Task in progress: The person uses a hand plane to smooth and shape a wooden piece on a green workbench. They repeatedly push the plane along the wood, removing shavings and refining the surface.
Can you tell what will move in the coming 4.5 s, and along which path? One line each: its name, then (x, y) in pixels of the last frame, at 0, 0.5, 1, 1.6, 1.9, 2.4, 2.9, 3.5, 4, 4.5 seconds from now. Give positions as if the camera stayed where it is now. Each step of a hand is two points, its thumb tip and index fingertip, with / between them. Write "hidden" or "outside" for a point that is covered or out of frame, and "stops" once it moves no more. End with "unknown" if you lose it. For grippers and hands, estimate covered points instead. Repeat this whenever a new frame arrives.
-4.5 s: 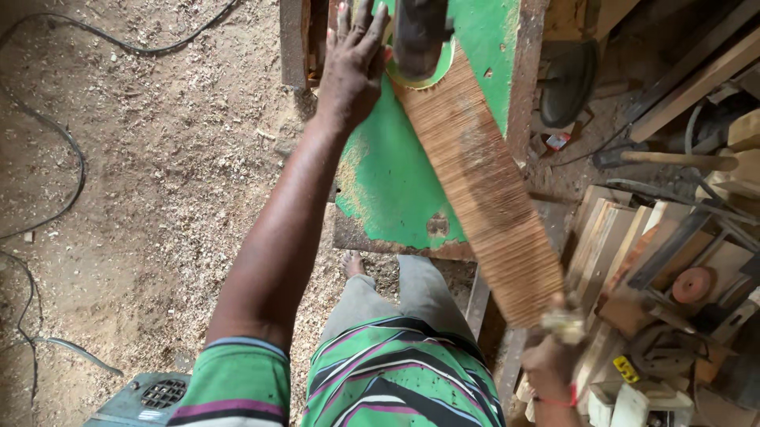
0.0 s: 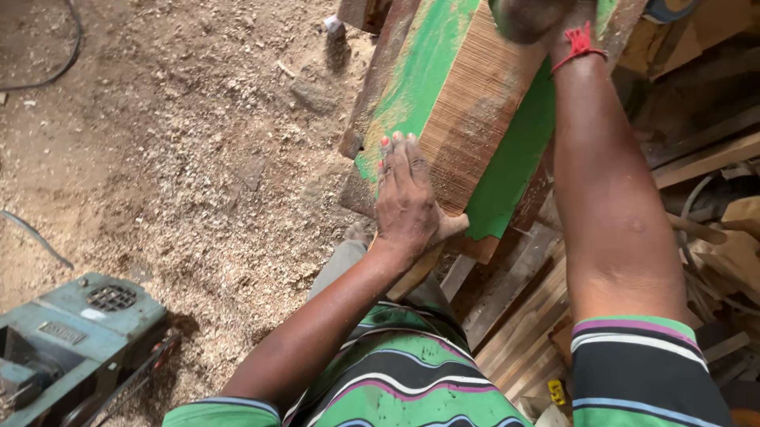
wooden plank with round cutout: (465, 136) (464, 136) (449, 125) (447, 125) (446, 126) (444, 121) (442, 117) (440, 120) (441, 120) (439, 112)
left hand: (480, 215)/(406, 136) (468, 217)/(402, 130) (448, 213)/(392, 118) (450, 209)/(391, 114) (445, 211)/(390, 114) (448, 206)/(389, 115) (437, 207)/(385, 110) (436, 207)/(385, 108) (430, 207)/(385, 106) (426, 206)/(385, 101)

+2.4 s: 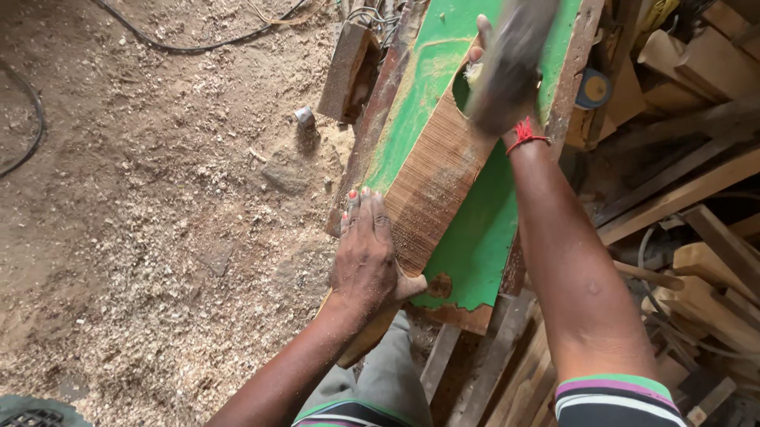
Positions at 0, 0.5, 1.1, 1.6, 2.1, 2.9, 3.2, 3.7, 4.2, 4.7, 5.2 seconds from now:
wooden plank with round cutout: (423, 199) (423, 196) (420, 197) (421, 198) (419, 192) (415, 189) (418, 190) (421, 185) (417, 185) (412, 178) (412, 175)
left hand: (436, 278)/(373, 196) (425, 280)/(369, 192) (425, 280)/(369, 190) (418, 281)/(369, 188) (415, 280)/(368, 184) (392, 267)/(366, 171) (391, 267)/(367, 171) (387, 266)/(367, 169) (385, 262)/(372, 155) (377, 251)/(373, 141) (374, 245)/(375, 138)
right hand: (520, 37)/(496, 4) (504, 31)/(495, 10) (498, 36)/(485, 14) (516, 38)/(515, 29) (490, 36)/(504, 24) (492, 44)/(535, 16) (506, 36)/(550, 10) (499, 46)/(538, 11) (513, 48)/(566, 23) (520, 51)/(569, 27) (523, 54)/(568, 30)

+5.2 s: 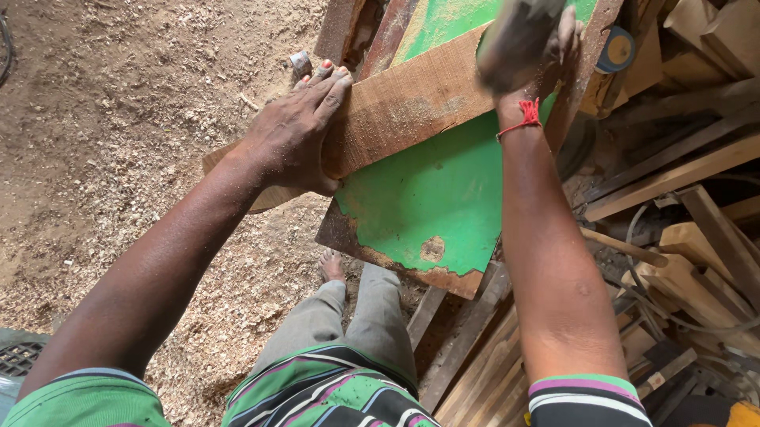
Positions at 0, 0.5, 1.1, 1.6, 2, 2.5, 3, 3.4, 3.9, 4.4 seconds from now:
wooden plank with round cutout: (380, 116) (390, 151) (376, 159) (376, 159) (376, 159) (376, 167) (411, 228) (470, 223) (464, 273) (440, 263)
left hand: (340, 189)/(343, 72) (372, 233)/(339, 130) outside outside outside (303, 261)/(303, 255) (390, 357)/(385, 355) (369, 298)/(374, 277) (391, 178)/(388, 109) (433, 150)/(446, 124)
right hand: outside outside outside outside outside (584, 84)/(602, 68) (415, 369)/(416, 368) (552, 322)/(545, 334) (573, 315)/(571, 328) (560, 335)/(557, 342)

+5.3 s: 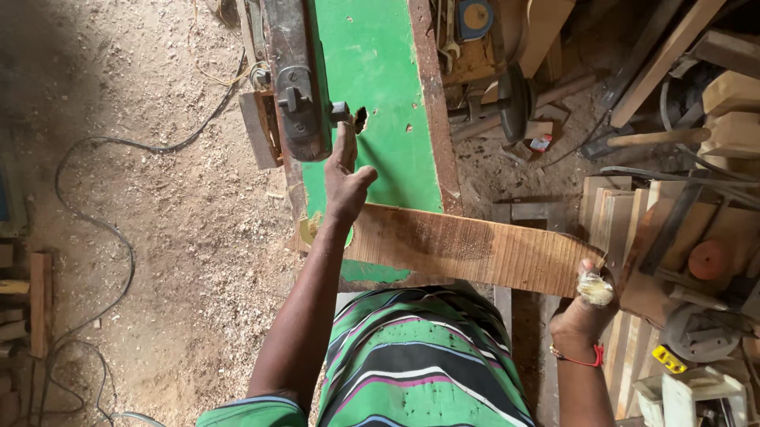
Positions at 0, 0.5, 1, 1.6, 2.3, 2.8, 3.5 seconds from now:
wooden plank with round cutout: (449, 247) (444, 246) (443, 243) (422, 222) (378, 224) (378, 224) hidden
left hand: (369, 174)/(342, 118) (350, 173)/(335, 133) (362, 164)/(352, 125) (286, 239)/(278, 227) (350, 351)/(352, 357) (318, 391)/(327, 386) outside/(96, 419)
right hand: (589, 263)/(591, 261) (586, 261)/(588, 257) (588, 259)/(589, 263) (589, 206)/(582, 213) (596, 223)/(579, 219) (471, 325)/(481, 325) (100, 364)/(143, 344)

